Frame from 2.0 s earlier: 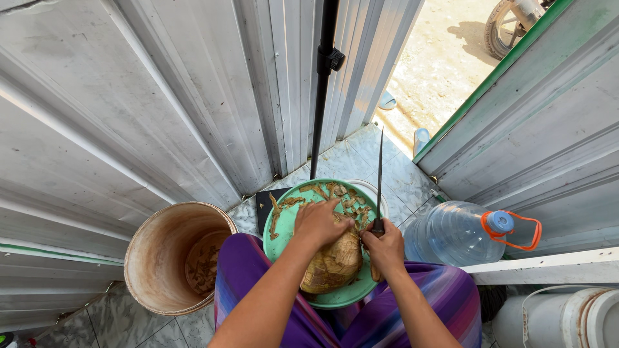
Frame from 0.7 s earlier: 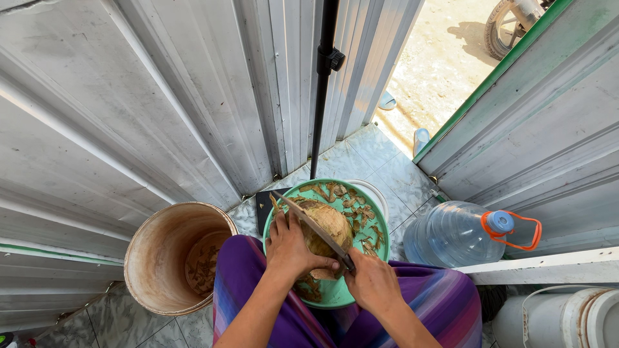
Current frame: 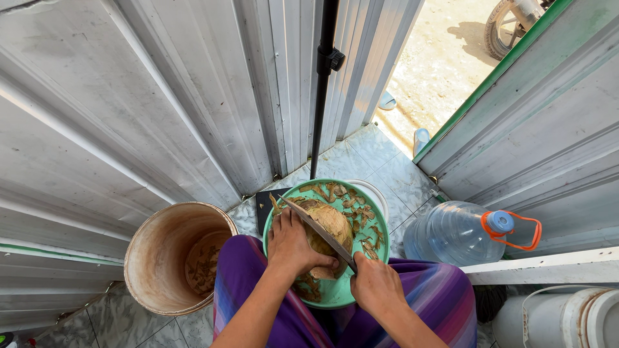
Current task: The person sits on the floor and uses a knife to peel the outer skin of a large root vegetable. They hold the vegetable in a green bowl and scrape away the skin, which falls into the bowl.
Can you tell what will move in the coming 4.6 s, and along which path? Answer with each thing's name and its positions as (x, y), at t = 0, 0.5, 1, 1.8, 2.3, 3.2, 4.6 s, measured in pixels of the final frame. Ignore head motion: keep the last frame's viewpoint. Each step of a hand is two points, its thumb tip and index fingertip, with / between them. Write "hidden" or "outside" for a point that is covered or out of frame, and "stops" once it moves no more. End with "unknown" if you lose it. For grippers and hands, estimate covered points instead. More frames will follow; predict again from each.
long kitchen knife: (327, 237) (333, 242) (332, 233) (336, 235) (336, 230) (338, 225) (340, 223)
right hand: (358, 278)/(361, 268) (365, 290)/(368, 280) (361, 274)/(363, 264) (364, 278)/(367, 268) (365, 269)/(366, 262) (357, 268)/(361, 261) (356, 266)/(360, 259)

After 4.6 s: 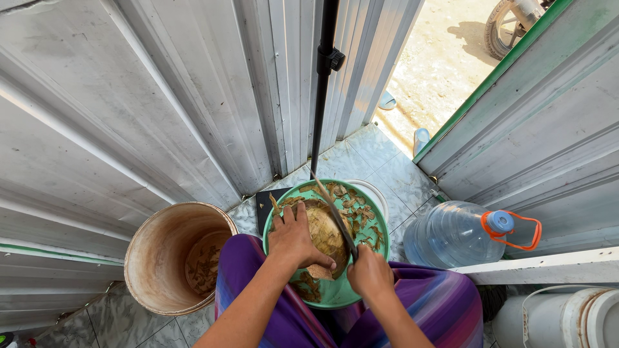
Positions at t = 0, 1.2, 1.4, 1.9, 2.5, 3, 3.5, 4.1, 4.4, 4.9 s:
long kitchen knife: (339, 222) (339, 218) (341, 220) (345, 221) (345, 218) (346, 253) (341, 245) (347, 244) (343, 238) (345, 234)
left hand: (332, 272)/(297, 202) (330, 273)/(299, 201) (329, 273)/(299, 201) (329, 273)/(299, 202) (335, 271)/(296, 205) (341, 282)/(310, 209) (338, 280)/(310, 210) stops
right hand: (355, 265)/(360, 258) (354, 263)/(358, 254) (359, 263)/(361, 255) (359, 264)/(363, 258) (358, 256)/(361, 254) (361, 303)/(366, 298) (359, 287)/(363, 276) (366, 289)/(368, 282) (361, 281)/(366, 272) (365, 274)/(367, 265)

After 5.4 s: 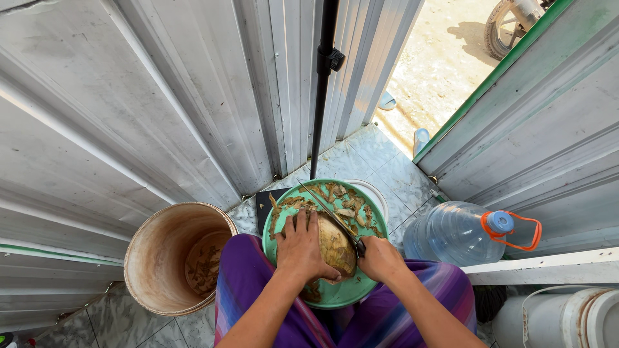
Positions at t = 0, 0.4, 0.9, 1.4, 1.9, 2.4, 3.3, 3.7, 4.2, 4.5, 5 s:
large brown root vegetable: (323, 247) (323, 248) (323, 250) (323, 249) (323, 240) (319, 229) (316, 228) stops
long kitchen knife: (339, 222) (339, 220) (335, 216) (341, 221) (357, 221) (358, 218) (335, 222) (323, 206) stops
left hand: (337, 281)/(311, 211) (335, 284)/(312, 212) (335, 286)/(314, 212) (335, 288)/(315, 214) (348, 269)/(304, 209) (349, 244)/(299, 198) (346, 247)/(291, 199) (342, 253)/(291, 201) stops
right hand: (363, 260)/(363, 250) (363, 254)/(363, 244) (363, 248)/(358, 237) (370, 256)/(369, 251) (370, 263)/(376, 250) (366, 262)/(375, 255) (365, 257)/(367, 239) (359, 231)/(356, 224) (354, 231)/(351, 224) (357, 234)/(360, 228) (357, 227)/(353, 218)

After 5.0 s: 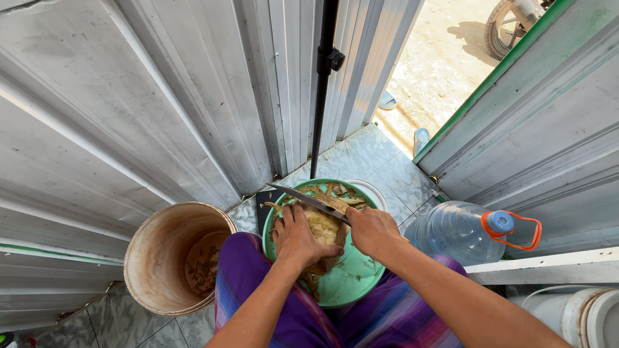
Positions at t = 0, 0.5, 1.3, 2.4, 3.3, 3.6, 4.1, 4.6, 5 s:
long kitchen knife: (320, 206) (326, 198) (328, 204) (339, 214) (339, 213) (335, 201) (336, 201) (332, 203) (342, 211)
right hand: (358, 228)/(354, 219) (361, 221)/(355, 212) (360, 233)/(359, 224) (370, 253)/(370, 243) (365, 249)/(366, 239) (361, 231)/(359, 224) (361, 233)/(359, 223) (360, 237)/(359, 228) (366, 250)/(367, 241)

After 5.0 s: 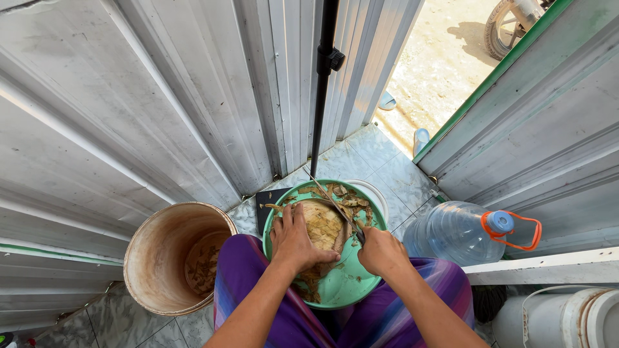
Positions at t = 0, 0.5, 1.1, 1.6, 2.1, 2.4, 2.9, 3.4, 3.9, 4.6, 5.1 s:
large brown root vegetable: (313, 234) (313, 235) (314, 234) (317, 238) (320, 245) stops
long kitchen knife: (340, 212) (346, 215) (345, 206) (349, 218) (356, 239) (345, 250) (344, 245) (345, 240) (340, 228) (346, 232) (347, 230)
left hand: (337, 262)/(296, 203) (335, 262)/(296, 203) (334, 262)/(295, 202) (341, 267)/(297, 208) (348, 278)/(303, 213) (346, 280)/(306, 213) (343, 281)/(311, 212) (344, 280)/(310, 211) (341, 282)/(313, 212) (341, 283)/(313, 214) (339, 286)/(316, 215)
right hand: (365, 251)/(365, 242) (362, 254)/(366, 247) (356, 246)/(364, 238) (355, 263)/(366, 256) (359, 280)/(368, 271) (361, 297)/(367, 287) (362, 291)/(367, 278) (361, 286)/(367, 277) (363, 268)/(367, 258) (366, 277)/(369, 266) (369, 271)/(369, 263)

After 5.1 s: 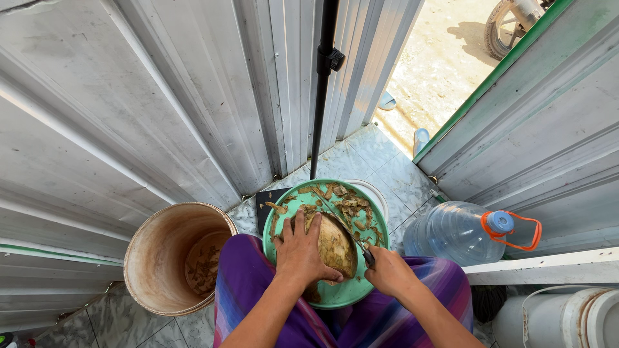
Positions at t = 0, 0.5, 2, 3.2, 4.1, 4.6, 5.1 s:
long kitchen knife: (348, 229) (348, 229) (335, 246) (337, 242) (343, 233) (345, 230) (337, 225)
left hand: (340, 285)/(317, 214) (340, 286)/(318, 214) (342, 277)/(299, 212) stops
right hand: (370, 270)/(370, 262) (371, 268)/(370, 259) (360, 288)/(364, 276) (359, 288)/(364, 278) (357, 275)/(363, 266) (359, 273)/(365, 264) (356, 267)/(361, 258)

